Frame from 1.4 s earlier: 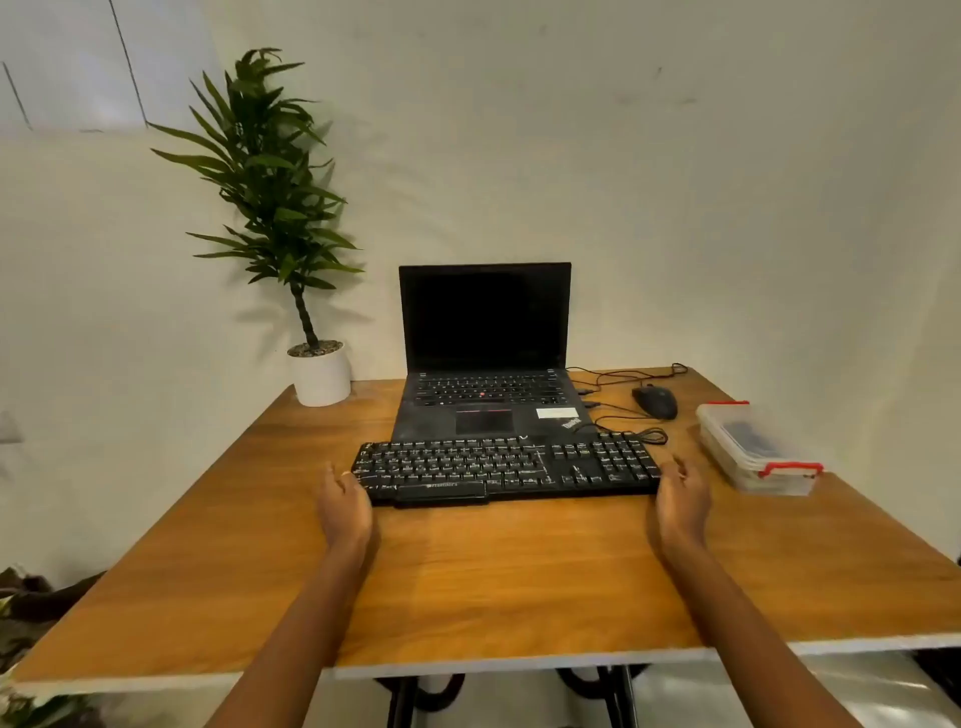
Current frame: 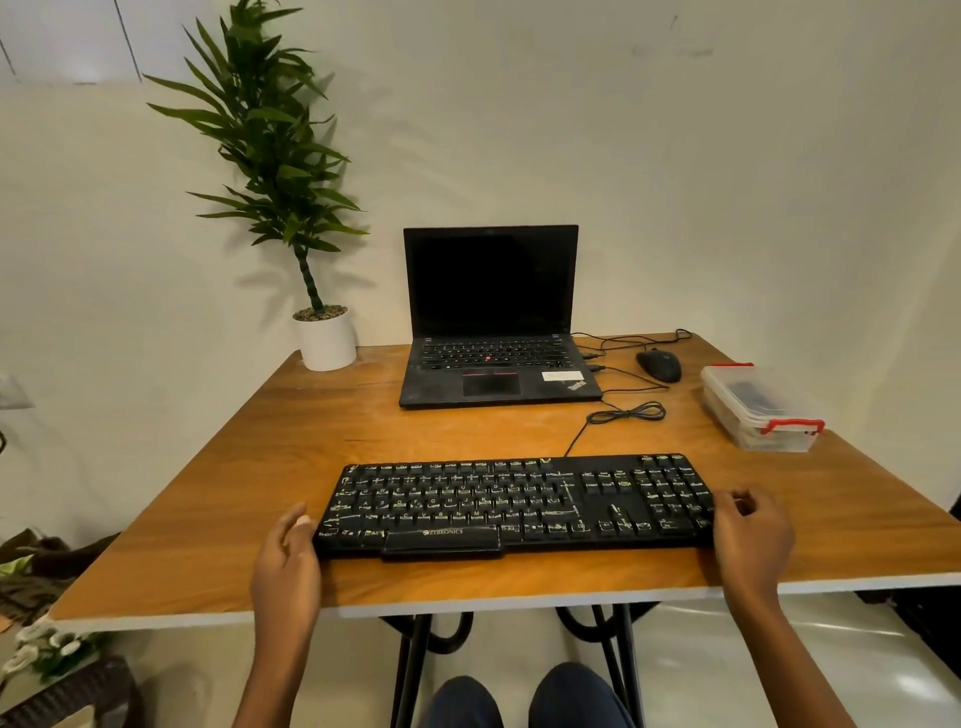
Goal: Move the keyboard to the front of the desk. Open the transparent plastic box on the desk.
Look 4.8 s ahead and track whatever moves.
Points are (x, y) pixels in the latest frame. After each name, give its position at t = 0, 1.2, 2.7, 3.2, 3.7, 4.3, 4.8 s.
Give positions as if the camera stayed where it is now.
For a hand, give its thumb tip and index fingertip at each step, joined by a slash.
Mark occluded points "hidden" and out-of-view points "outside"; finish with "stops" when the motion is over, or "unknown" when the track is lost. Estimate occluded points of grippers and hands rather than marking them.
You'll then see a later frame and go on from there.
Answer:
clear plastic box with red latches: (760, 417) (752, 424) (747, 440) (753, 441) (756, 438) (768, 433) (747, 432)
clear plastic lid: (758, 395) (758, 401) (749, 416) (758, 418) (773, 401) (904, 393) (829, 436)
left hand: (303, 513)/(308, 493) (686, 408)/(696, 399) (670, 394)/(680, 414) (726, 403)/(703, 381) (750, 412)/(731, 391) (746, 409)/(750, 391) (710, 432)/(714, 429)
right hand: (722, 491)/(717, 494) (765, 428)/(818, 394) (817, 421)/(826, 414) (833, 417)/(849, 409) (790, 441)/(834, 397) (930, 407)/(946, 400) (852, 448)/(879, 457)

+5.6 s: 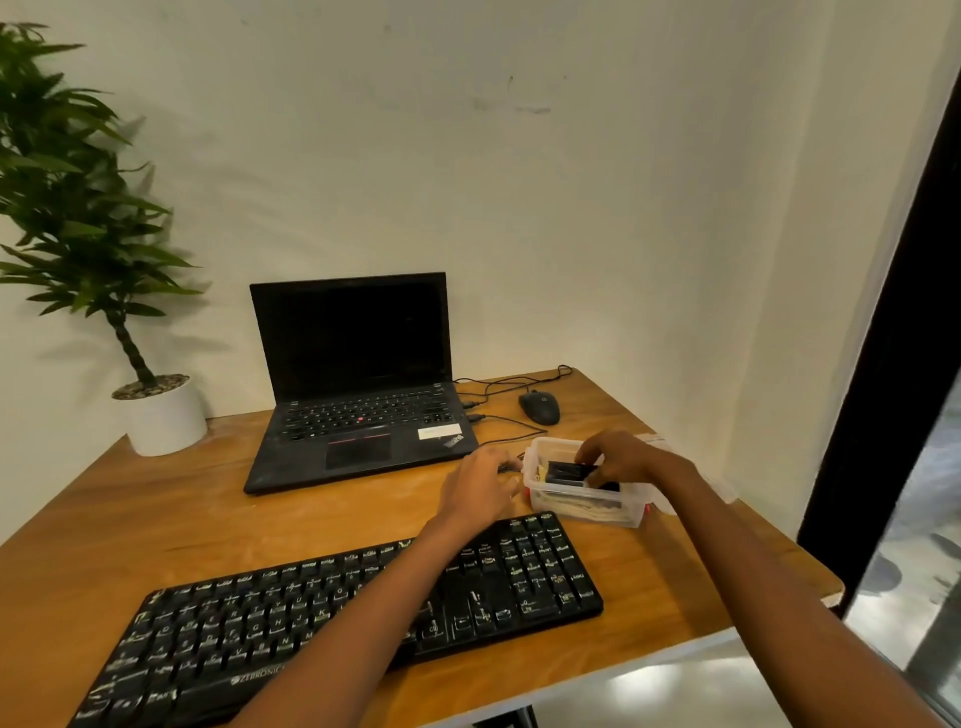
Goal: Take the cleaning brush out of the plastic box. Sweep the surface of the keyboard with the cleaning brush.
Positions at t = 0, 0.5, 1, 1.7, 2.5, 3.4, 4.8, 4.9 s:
clear plastic box with red latches: (586, 485) (575, 478) (567, 477) stops
black cleaning brush: (580, 476) (563, 463) (509, 490) (434, 650) (422, 658) (644, 568) (569, 570) (573, 556)
left hand: (514, 474)/(521, 459) (517, 484)/(519, 458) (482, 473)/(469, 457) (472, 624)/(456, 589) (447, 606)/(445, 594) (523, 626)/(499, 601) stops
right hand: (585, 484)/(576, 461) (574, 477)/(568, 453) (502, 512)/(514, 454) (445, 660)/(476, 591) (425, 679)/(462, 608) (643, 563)/(676, 509) (572, 527)/(569, 520) (578, 519)/(578, 496)

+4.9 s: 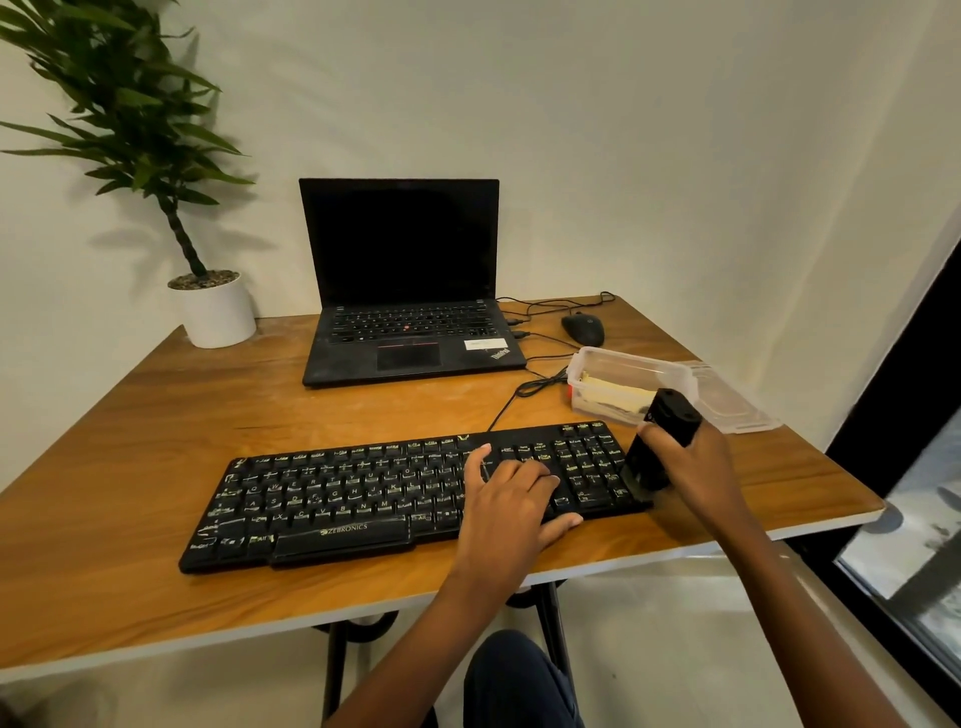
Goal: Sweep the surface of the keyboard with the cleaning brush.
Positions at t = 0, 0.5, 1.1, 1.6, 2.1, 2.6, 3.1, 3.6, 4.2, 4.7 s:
black cleaning brush: (659, 441) (657, 431) (650, 425) (634, 411) (606, 392) (611, 392) (621, 399) (644, 430) (655, 436) (642, 449)
right hand: (640, 423)/(641, 402) (638, 408)/(638, 388) (633, 401)/(637, 385) (616, 393)/(623, 377) (583, 379)/(601, 355) (590, 376)/(603, 361) (602, 381)/(611, 367) (624, 408)/(629, 391) (634, 414)/(636, 412) (621, 420)/(625, 412)

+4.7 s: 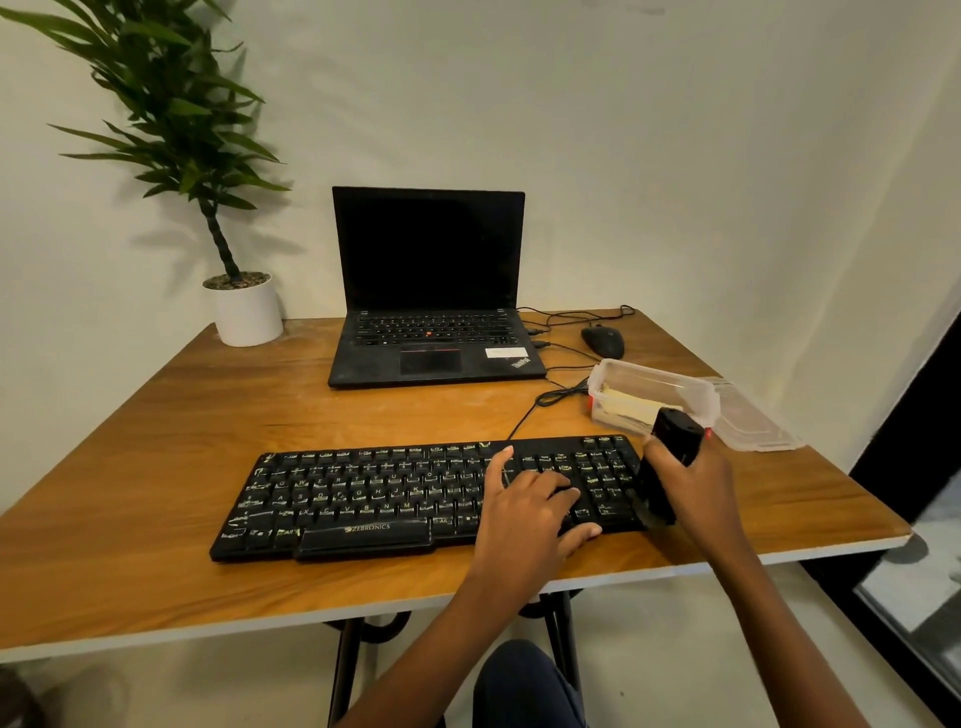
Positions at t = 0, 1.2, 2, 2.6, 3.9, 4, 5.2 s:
black cleaning brush: (665, 462) (661, 444) (672, 447) (638, 430) stops
right hand: (644, 433)/(649, 425) (639, 427)/(638, 409) (650, 423)/(646, 412) (615, 408)/(614, 403) (625, 410)/(625, 416) (620, 398)/(621, 399) (613, 404)/(617, 408)

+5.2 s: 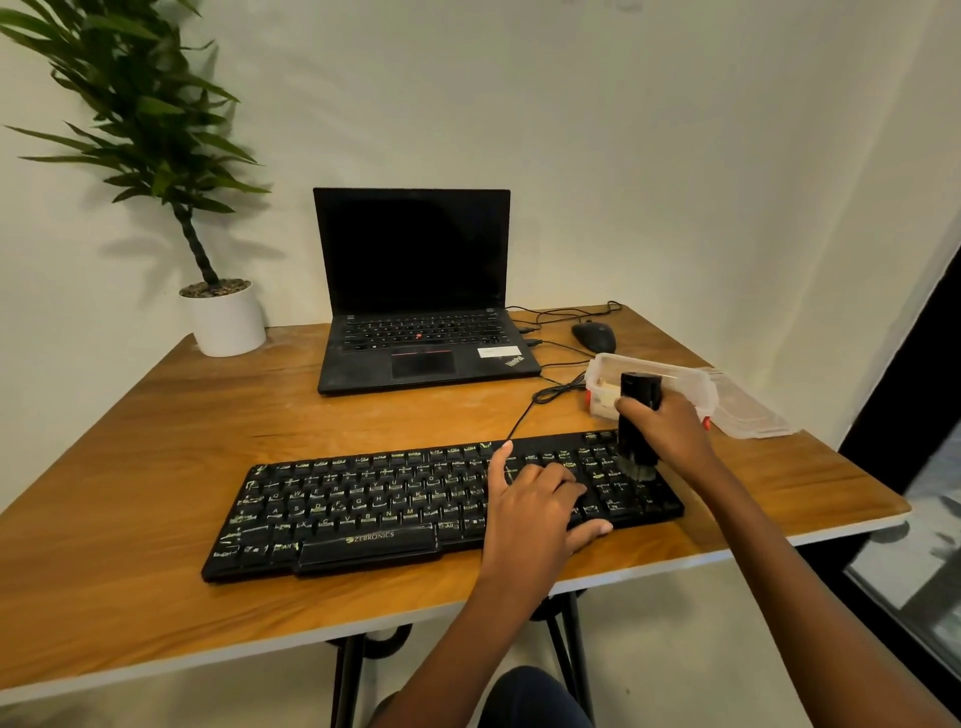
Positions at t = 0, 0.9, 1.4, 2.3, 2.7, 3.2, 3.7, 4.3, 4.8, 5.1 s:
black cleaning brush: (638, 422) (636, 399) (617, 394) (599, 397) (601, 398) (591, 404) (614, 403) (628, 404) (632, 410) (629, 412)
right hand: (614, 397)/(618, 402) (610, 384)/(617, 372) (592, 384)/(599, 378) (576, 393)/(578, 384) (585, 408)/(585, 391) (585, 418)/(582, 399) (603, 418)/(600, 398) (614, 413)/(616, 397) (607, 399)/(610, 389) (603, 397)/(613, 389)

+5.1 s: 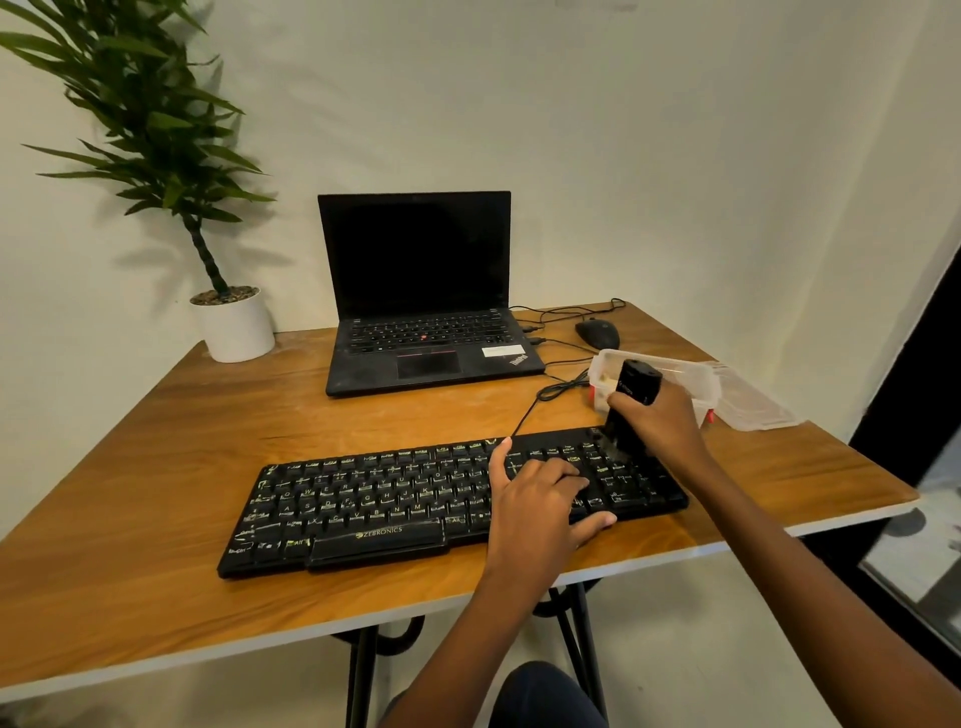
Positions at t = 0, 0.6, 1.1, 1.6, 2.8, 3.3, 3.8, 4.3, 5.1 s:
black cleaning brush: (631, 405) (630, 397) (629, 399) (630, 403) (661, 413) (649, 428) (644, 419) (620, 418) (608, 408)
right hand: (605, 391)/(614, 383) (605, 383)/(613, 372) (604, 387)/(617, 377) (605, 388)/(618, 372) (634, 401)/(646, 377) (618, 414)/(632, 393) (610, 404)/(623, 388) (593, 400)/(603, 402) (580, 395)/(594, 378)

